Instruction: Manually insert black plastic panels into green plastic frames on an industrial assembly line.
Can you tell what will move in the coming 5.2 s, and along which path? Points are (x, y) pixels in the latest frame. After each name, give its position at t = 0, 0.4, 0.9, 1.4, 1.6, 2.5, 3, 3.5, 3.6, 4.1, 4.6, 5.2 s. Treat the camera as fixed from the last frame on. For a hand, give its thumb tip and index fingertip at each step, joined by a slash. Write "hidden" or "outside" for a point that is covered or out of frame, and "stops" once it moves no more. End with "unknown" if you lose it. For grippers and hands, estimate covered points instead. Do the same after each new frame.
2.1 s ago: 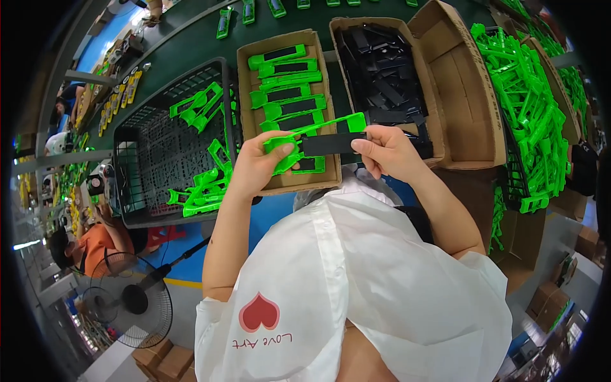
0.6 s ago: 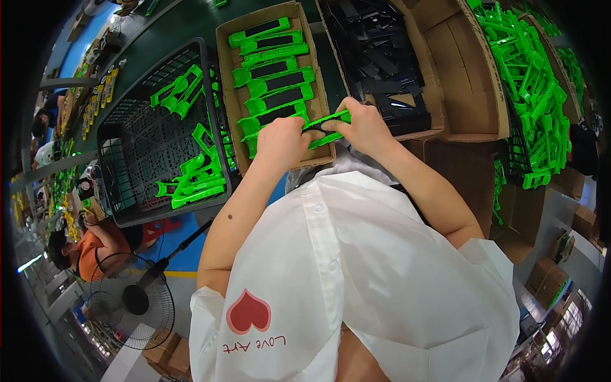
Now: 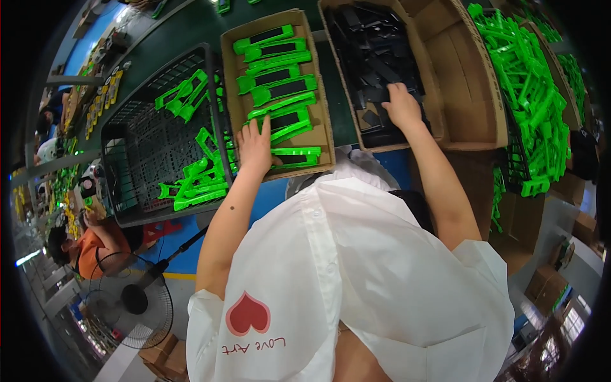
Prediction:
green plastic frame: (282, 122) (281, 107) stops
black plastic panel: (284, 121) (282, 107) stops
green plastic frame: (208, 145) (208, 145) (205, 111) (319, 127) (319, 130) (322, 131) (325, 139) (294, 125) stops
black plastic panel: hidden hidden (359, 106) (337, 127) (334, 129) (324, 130) (329, 138) (296, 125) stops
green plastic frame: hidden hidden hidden hidden hidden hidden hidden hidden hidden (200, 142) (181, 127) (158, 133)
black plastic panel: hidden hidden hidden hidden hidden hidden hidden hidden hidden (372, 92) (346, 113) (361, 115)
green plastic frame: hidden hidden hidden hidden hidden hidden hidden hidden hidden hidden (194, 109) (206, 128)
left hand: (275, 160)/(267, 114) (211, 134)/(202, 136) (205, 115)/(218, 119) (292, 132)/(295, 124) (297, 132)/(301, 127) (306, 138)/(302, 134) (319, 145)/(309, 142) (287, 148)/(275, 111) (257, 126)/(246, 107) (184, 142)/(182, 139) (186, 149)/(190, 144) (163, 150)/(155, 147)
right hand: (381, 102)/(388, 91) (397, 104)/(409, 113) (374, 98)/(373, 99) (355, 125)/(357, 130) (350, 129)/(353, 135) (344, 126)/(360, 128) (324, 153)/(335, 128) (405, 99)/(406, 88) (403, 100)/(408, 97) (381, 108)/(380, 108) (357, 120)/(362, 122) (373, 118)/(376, 126)

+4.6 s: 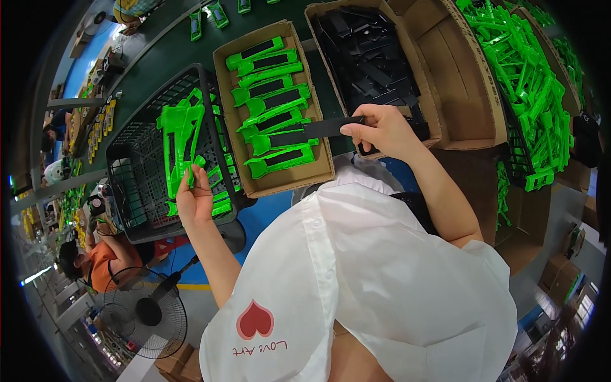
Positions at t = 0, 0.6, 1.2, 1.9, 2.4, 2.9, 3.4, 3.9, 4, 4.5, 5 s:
green plastic frame: (177, 153) (156, 161) (301, 153) (309, 151) (321, 155) (291, 157) (282, 153) stops
black plastic panel: (334, 126) (350, 126) (316, 150) (314, 148) (324, 154) (291, 156) (285, 152) stops
green plastic frame: (188, 134) (201, 152) (201, 152) (201, 152) (201, 152) (201, 152) (201, 152) (200, 142) (195, 135) (277, 123) (301, 149)
black plastic panel: hidden hidden hidden hidden hidden hidden (378, 108) (355, 113) (352, 116) (329, 133) (319, 143)
left hand: (185, 172)/(188, 166) (163, 175)/(155, 171) (278, 159)/(283, 152) (286, 160)/(289, 155) (315, 160)/(308, 156) (272, 169)/(274, 139) (201, 142)/(194, 138) (202, 124)/(197, 130) (185, 123)/(182, 126) (259, 142)/(266, 133) (288, 151)/(293, 147)
right hand: (347, 130)/(353, 131) (363, 127)/(367, 134) (333, 146)/(338, 152) (334, 135)/(360, 126) (326, 156)/(346, 141) (364, 117)/(376, 107) (380, 115)/(387, 111) (373, 117)/(372, 120) (370, 120)/(371, 123) (350, 130)/(354, 135) (339, 136)/(346, 140)

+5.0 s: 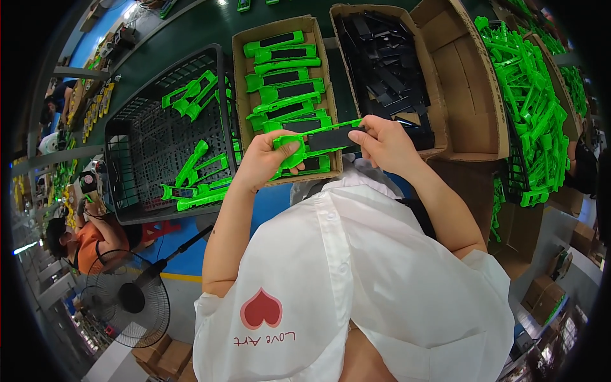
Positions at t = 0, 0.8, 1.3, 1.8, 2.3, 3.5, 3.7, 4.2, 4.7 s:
green plastic frame: (320, 141) (334, 134) (331, 147) (328, 149) (295, 107) hidden hidden (290, 107) (290, 107)
black plastic panel: (332, 139) (335, 132) (332, 146) (332, 148) (298, 107) hidden hidden (294, 106) (294, 106)
green plastic frame: hidden hidden hidden hidden hidden (215, 150) (222, 152) (242, 146) (212, 144)
black plastic panel: hidden hidden hidden hidden hidden hidden hidden (349, 108) (314, 126)
left hand: (301, 143)/(305, 140) (303, 145)/(309, 139) (299, 152)/(302, 146) (326, 153)/(319, 149) (300, 152)/(291, 114) (232, 126)/(228, 124) (238, 132)/(240, 131) (232, 146)/(235, 144) (201, 142)/(198, 134)
right hand: (353, 134)/(358, 139) (357, 115)/(357, 116) (349, 139)/(360, 137) (331, 154)/(344, 140) (370, 124)/(383, 116) (400, 113)/(407, 113) (402, 115)/(410, 113) (354, 119)/(354, 120) (309, 134)/(310, 128)

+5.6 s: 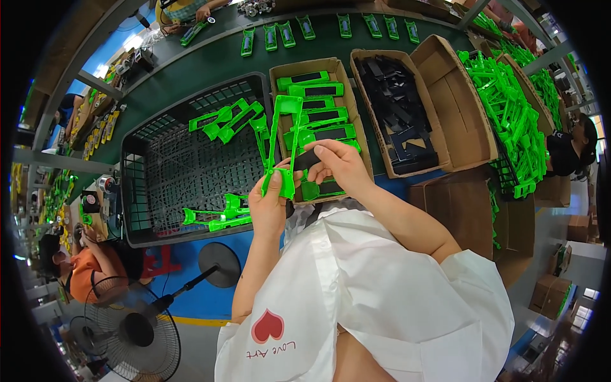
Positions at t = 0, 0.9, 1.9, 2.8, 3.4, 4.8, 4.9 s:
green plastic frame: (284, 141) (296, 181) (333, 170) (328, 153) stops
black plastic panel: (307, 159) (304, 179) (334, 170) (332, 152) stops
green plastic frame: (262, 137) (262, 137) (262, 137) (262, 137) (218, 168) (311, 177) (313, 178)
black plastic panel: hidden hidden hidden hidden (346, 153) (314, 173) (316, 175)
left hand: (275, 171)/(287, 166) (275, 188)/(278, 183) (329, 175)/(310, 176) (262, 137)/(262, 128) (200, 175)/(199, 173) (289, 181)/(293, 177) (290, 181)/(294, 177)
right hand: (317, 151)/(306, 149) (314, 172)/(318, 174) (340, 169)/(353, 160) (405, 147)/(408, 148) (361, 159)/(363, 162) (333, 162)/(353, 148) (330, 170)/(343, 165)

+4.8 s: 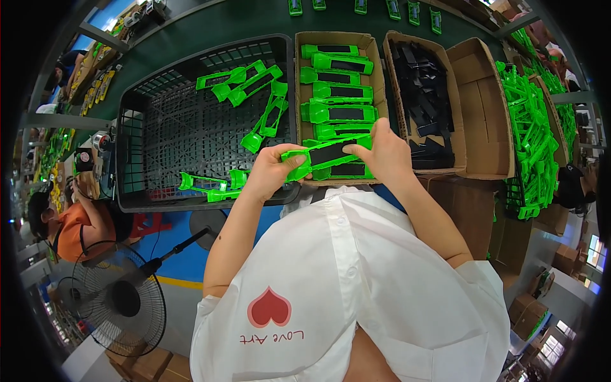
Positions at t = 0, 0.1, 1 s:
green plastic frame: (327, 156) (329, 157) (339, 154)
left hand: (303, 158)/(307, 154) (305, 157)/(310, 154) (324, 173)/(332, 129)
right hand: (353, 145)/(377, 134) (349, 153)/(363, 148) (428, 135)/(425, 122)

